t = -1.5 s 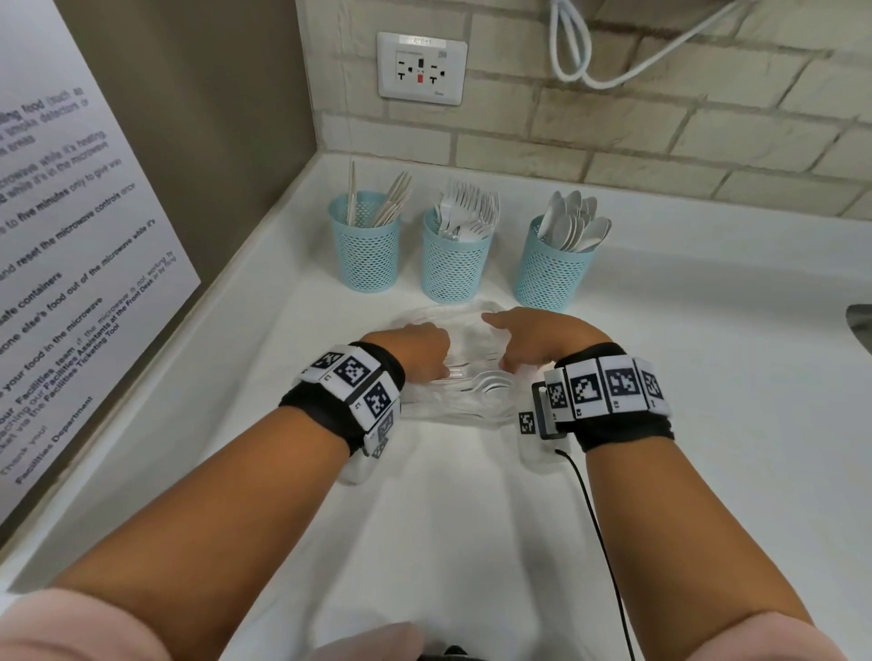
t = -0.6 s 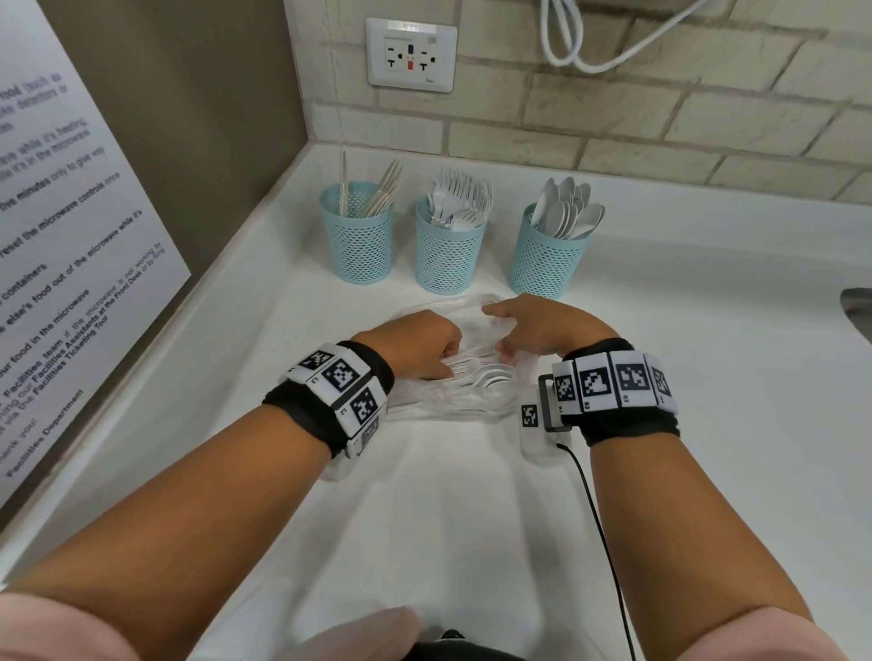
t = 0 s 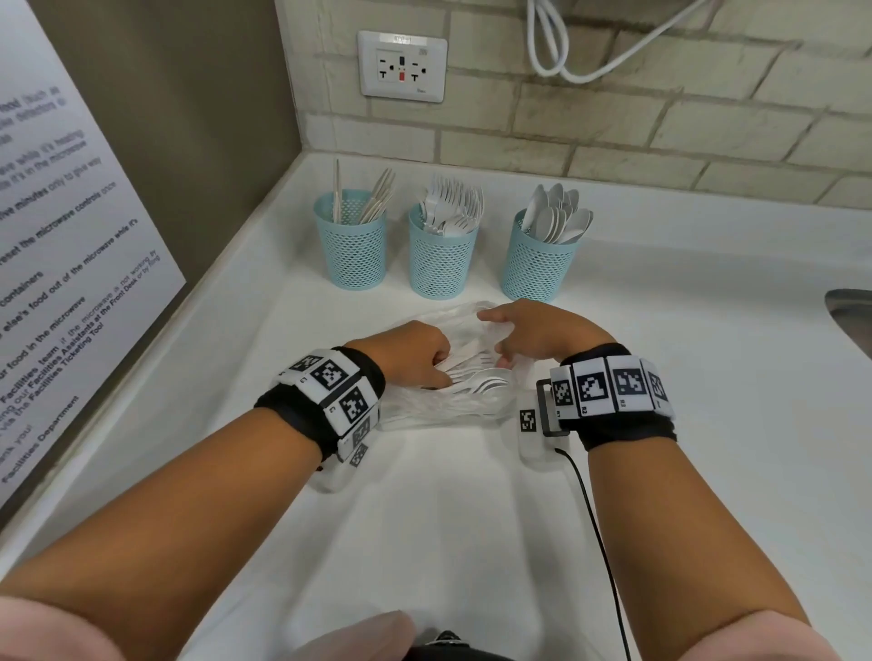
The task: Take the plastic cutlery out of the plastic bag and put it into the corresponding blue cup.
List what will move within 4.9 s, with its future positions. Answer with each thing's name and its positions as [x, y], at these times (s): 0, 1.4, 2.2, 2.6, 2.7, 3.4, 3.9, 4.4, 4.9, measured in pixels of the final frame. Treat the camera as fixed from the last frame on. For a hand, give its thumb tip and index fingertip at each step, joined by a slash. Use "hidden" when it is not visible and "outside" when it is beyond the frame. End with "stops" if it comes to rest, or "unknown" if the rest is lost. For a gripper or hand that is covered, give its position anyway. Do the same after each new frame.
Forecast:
white plastic fork: hidden hidden hidden [447, 306] [451, 310] [458, 260] [460, 188] hidden hidden
pair of white plastic knives: hidden [443, 350] [423, 336] [435, 292] [432, 293] [407, 284] [393, 284] [400, 281] [416, 271]
left hand: [446, 378]/[427, 368] [452, 367]/[434, 380] [460, 312]/[465, 344] [459, 285]/[469, 299] [454, 286]/[469, 295] [431, 264]/[446, 268] [391, 251]/[424, 261] [411, 259]/[429, 256] [409, 237]/[448, 249]
right hand: [505, 353]/[479, 312] [505, 351]/[475, 312] [474, 312]/[472, 274] [469, 272]/[465, 253] [475, 275]/[467, 246] [478, 223]/[481, 205] [487, 152]/[486, 141] [445, 176]/[443, 164] [433, 210]/[436, 197]

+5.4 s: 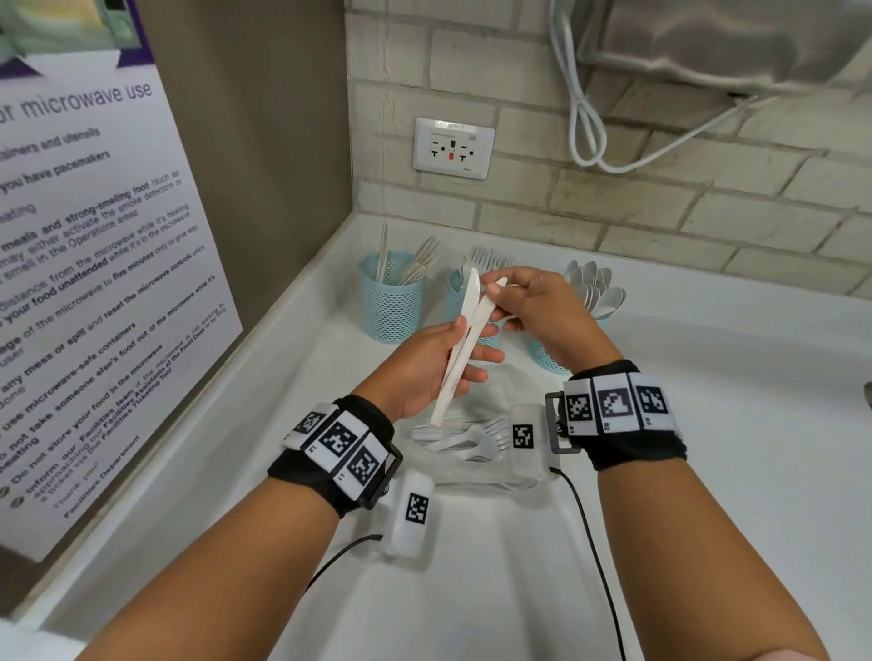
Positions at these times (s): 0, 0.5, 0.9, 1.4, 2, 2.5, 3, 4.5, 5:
clear plastic bag: [470, 439] [470, 439] [458, 438] [448, 436] [448, 453] [479, 443] [478, 436] [484, 437] [492, 441]
pair of white plastic knives: [461, 346] [440, 306] [432, 232] [399, 275] hidden hidden hidden hidden hidden
left hand: [462, 315]/[497, 330] [430, 305]/[458, 326] [414, 414]/[406, 371] [380, 404]/[412, 404] [416, 488]/[409, 409] [488, 458]/[470, 422] [455, 431]/[448, 415] [474, 456]/[442, 435] [470, 477]/[452, 459]
right hand: [489, 286]/[477, 283] [451, 263]/[448, 240] [480, 192]/[473, 175] [410, 262]/[397, 264] [487, 431]/[472, 405] [532, 461]/[495, 364] [526, 456]/[499, 365] [528, 447]/[510, 365] [527, 452]/[514, 368]

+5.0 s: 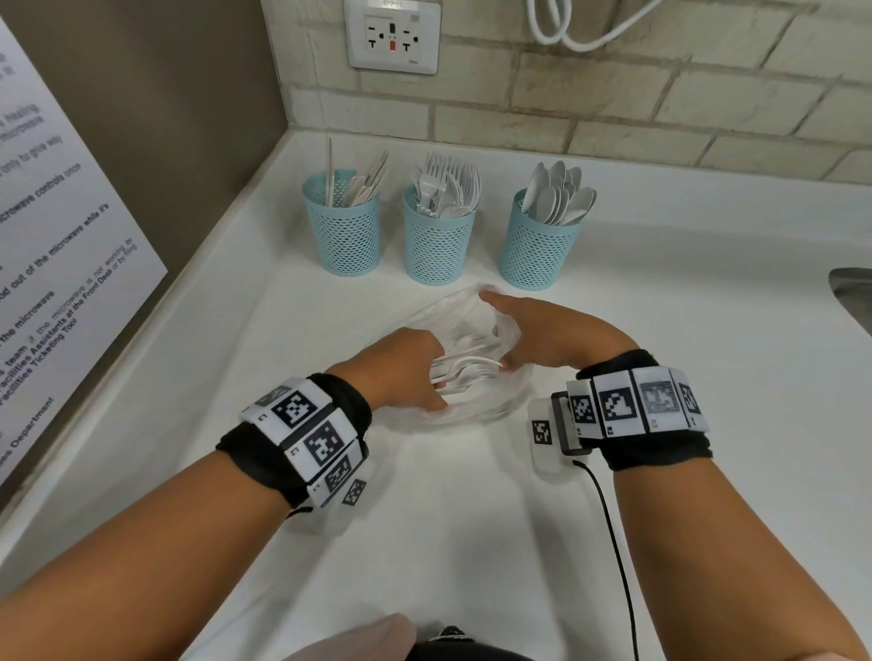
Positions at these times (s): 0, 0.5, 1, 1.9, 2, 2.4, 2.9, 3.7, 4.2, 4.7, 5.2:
clear plastic bag: [461, 363] [450, 366] [438, 362] stops
white plastic spoon: hidden hidden [446, 285] [468, 268] [502, 227] [557, 173] [532, 176] hidden hidden hidden hidden
white plastic knife: hidden [458, 318] [447, 259] [448, 231] [446, 227] [458, 213] [449, 228] [404, 224] [367, 109] hidden hidden
pair of white plastic forks: hidden [402, 334] [412, 293] [436, 274] [435, 270] [444, 260] [435, 273] [383, 279] [281, 251] [297, 257] [357, 275]
left hand: [444, 401]/[424, 385] [446, 345]/[420, 359] [456, 283]/[464, 295] [468, 249]/[475, 261] [465, 240]/[475, 251] [462, 211]/[481, 235] [449, 245]/[472, 244] [396, 233]/[425, 254] [275, 218]/[309, 227] [302, 230]/[331, 228] [339, 204]/[404, 248]
right hand: [500, 370]/[482, 287] [508, 355]/[487, 292] [454, 211]/[463, 196] [497, 226]/[506, 194] [548, 184]/[553, 148] [604, 122]/[585, 102] [532, 149]/[535, 138] [414, 178]/[412, 186] [429, 33]/[426, 37] [345, 138]/[351, 138] [377, 195]/[362, 194]

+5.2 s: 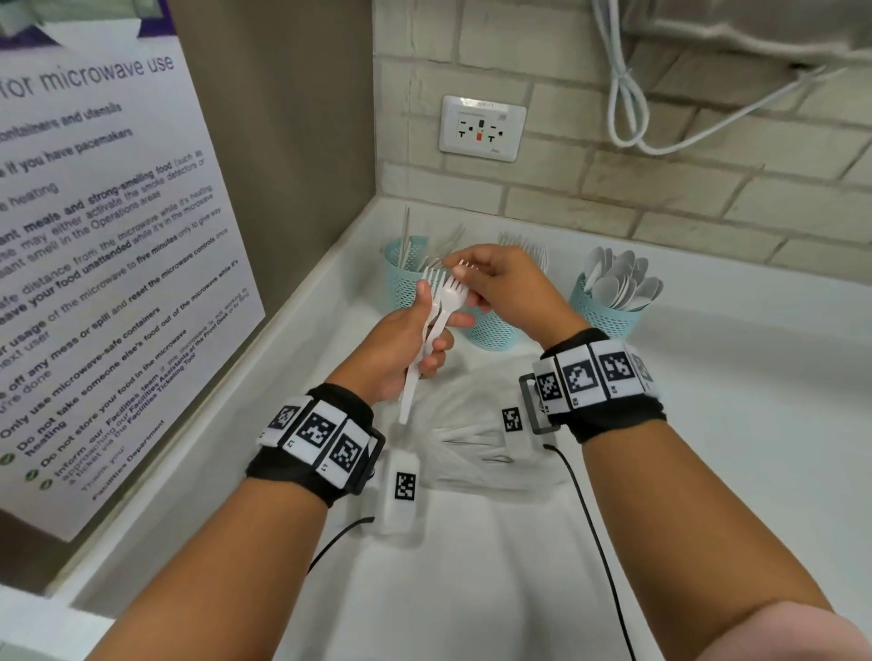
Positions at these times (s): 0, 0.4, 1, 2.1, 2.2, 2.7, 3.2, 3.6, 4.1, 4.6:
clear plastic bag: [480, 436] [480, 436] [495, 433] [488, 437] [491, 435] [494, 437] [515, 438] stops
pair of white plastic forks: [426, 338] [458, 360] [563, 240] [506, 266] hidden hidden hidden hidden hidden hidden
pair of white plastic forks: hidden hidden hidden hidden hidden hidden hidden [510, 421] [505, 399] [507, 415]
left hand: [422, 275]/[474, 318] [472, 293]/[506, 359] [473, 376]/[459, 373] [451, 413]/[464, 390] [458, 434]/[465, 401] [432, 458]/[442, 394] [501, 447]/[490, 417] [495, 435]/[476, 425] [488, 416]/[479, 425] [496, 450]/[485, 438]
right hand: [454, 268]/[441, 265] [466, 299]/[465, 313] [607, 203]/[608, 200] [506, 267]/[505, 262] [503, 325]/[499, 327] [563, 445]/[519, 393] [559, 465]/[532, 378] [560, 458]/[534, 375] [556, 453]/[525, 380] [561, 450]/[535, 389]

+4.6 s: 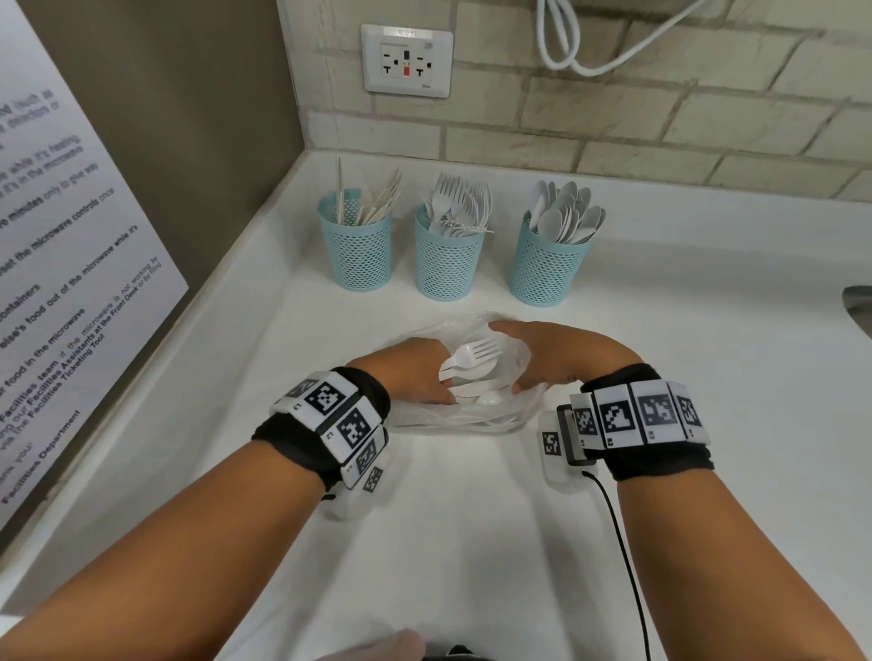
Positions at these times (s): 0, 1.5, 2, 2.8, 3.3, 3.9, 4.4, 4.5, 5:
clear plastic bag: [466, 380] [431, 359] stops
white plastic knife: hidden [417, 220] [361, 191] hidden hidden hidden hidden hidden hidden
white plastic spoon: hidden [363, 264] [328, 263] [408, 274] [503, 233] [550, 207] hidden hidden hidden
pair of white plastic forks: [463, 361] [341, 272] [312, 272] [391, 277] [431, 280] [435, 282] [439, 288] [437, 291] [442, 275]
left hand: [456, 396]/[444, 387] [371, 242]/[391, 240] [324, 236]/[343, 238] [400, 240]/[422, 245] [442, 242]/[472, 255] [441, 257]/[456, 257] [459, 258]/[473, 259] [455, 259]/[468, 261] [464, 247]/[478, 266]
right hand: [518, 387]/[489, 332] [445, 166]/[447, 139] [376, 166]/[352, 153] [407, 237]/[411, 213] [529, 188]/[536, 171] [564, 200]/[556, 209] [454, 227]/[470, 205] [454, 239]/[467, 215] [448, 233]/[449, 224]

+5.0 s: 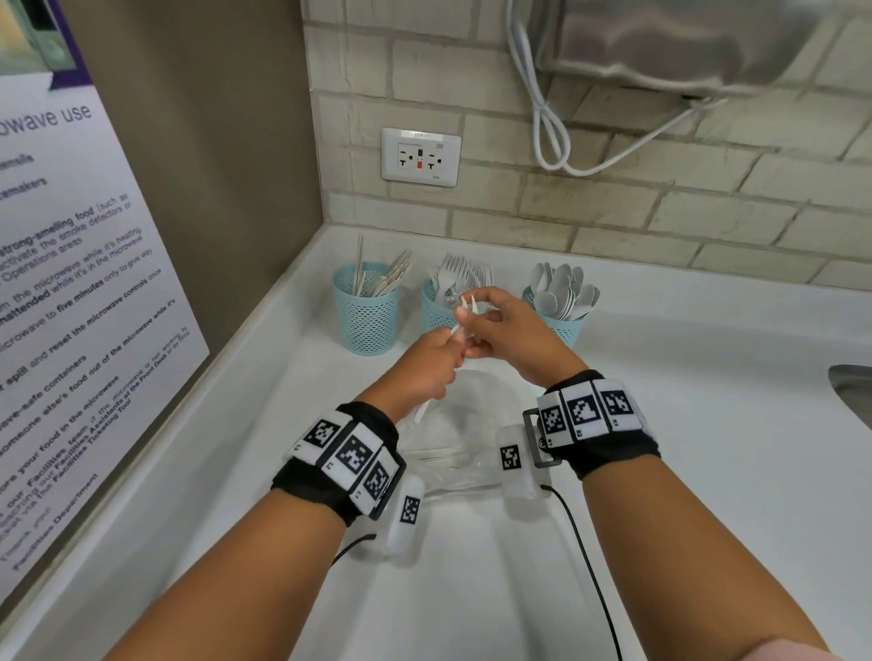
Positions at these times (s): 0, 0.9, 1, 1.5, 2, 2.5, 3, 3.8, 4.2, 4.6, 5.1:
clear plastic bag: [461, 436] [440, 440] [441, 441] [438, 442] [453, 440] [458, 436] [454, 436] stops
pair of white plastic forks: [447, 348] [487, 263] [470, 271] [448, 281] hidden hidden hidden hidden hidden hidden hidden
bunch of white plastic spoon and forks: hidden hidden hidden hidden hidden hidden [457, 409] [437, 364] [433, 368] [414, 357] [427, 345]
left hand: [468, 324]/[481, 341] [393, 408]/[409, 401] [379, 404]/[406, 403] [380, 402]/[403, 385] [470, 483]/[462, 441] [450, 463]/[438, 441] [448, 427]/[422, 431] [453, 360]/[468, 360] [454, 368]/[456, 363] [429, 346]/[433, 338] [425, 343]/[437, 353]
right hand: [453, 310]/[454, 301] [524, 239]/[521, 205] [498, 269]/[486, 229] [442, 285]/[442, 266] [495, 461]/[476, 397] [512, 456]/[480, 358] [508, 449]/[483, 368] [471, 341]/[477, 317] [468, 337]/[474, 325] [477, 312]/[482, 299] [462, 314]/[469, 301]

